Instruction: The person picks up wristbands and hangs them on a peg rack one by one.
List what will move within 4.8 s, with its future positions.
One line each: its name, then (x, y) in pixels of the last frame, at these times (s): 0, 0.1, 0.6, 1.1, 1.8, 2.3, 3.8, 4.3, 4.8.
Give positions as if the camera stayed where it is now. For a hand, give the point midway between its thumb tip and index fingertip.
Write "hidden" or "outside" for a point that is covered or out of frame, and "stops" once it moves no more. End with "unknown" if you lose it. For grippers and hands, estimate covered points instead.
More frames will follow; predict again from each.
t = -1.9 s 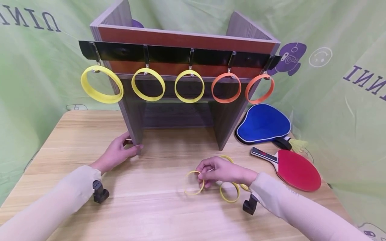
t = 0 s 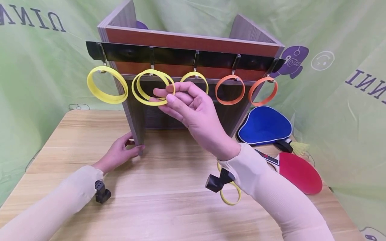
yellow wristband: (224, 167) (224, 167) (224, 167) (224, 167) (224, 167) (224, 167) (225, 166) (220, 164) (204, 156)
right hand: (167, 95) (167, 92) (165, 93) (166, 99) (182, 131) (217, 149) (231, 163) (227, 164) (214, 155)

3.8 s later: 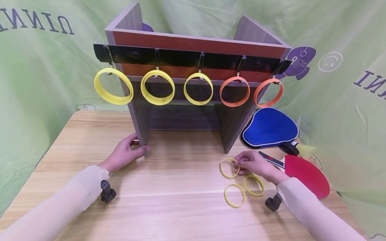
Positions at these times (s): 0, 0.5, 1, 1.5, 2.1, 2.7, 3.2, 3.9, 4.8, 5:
yellow wristband: (229, 168) (224, 165) (209, 157) (205, 116) (202, 87) (197, 89) stops
right hand: (236, 165) (231, 165) (218, 157) (216, 119) (211, 93) (205, 99) (201, 106) (206, 148) (228, 189) (229, 189)

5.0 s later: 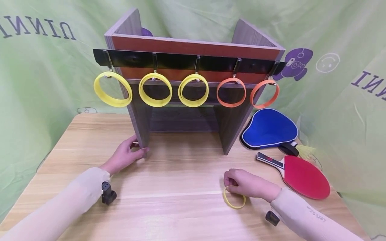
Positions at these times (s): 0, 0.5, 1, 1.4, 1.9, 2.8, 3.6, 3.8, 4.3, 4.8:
yellow wristband: (235, 197) (226, 186) (221, 168) (221, 159) (227, 132) (240, 90) (230, 94) stops
right hand: (229, 189) (229, 180) (229, 170) (229, 163) (237, 137) (251, 95) (237, 102) (236, 104) (235, 119) (241, 150)

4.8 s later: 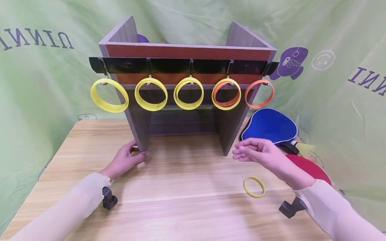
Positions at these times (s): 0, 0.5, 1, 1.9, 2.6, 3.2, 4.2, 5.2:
yellow wristband: (255, 187) (255, 187) (254, 187) (254, 187) (247, 178) (247, 158) (264, 113) (259, 94)
right hand: (239, 150) (251, 172) (258, 183) (258, 182) (256, 176) (257, 158) (276, 113) (269, 94)

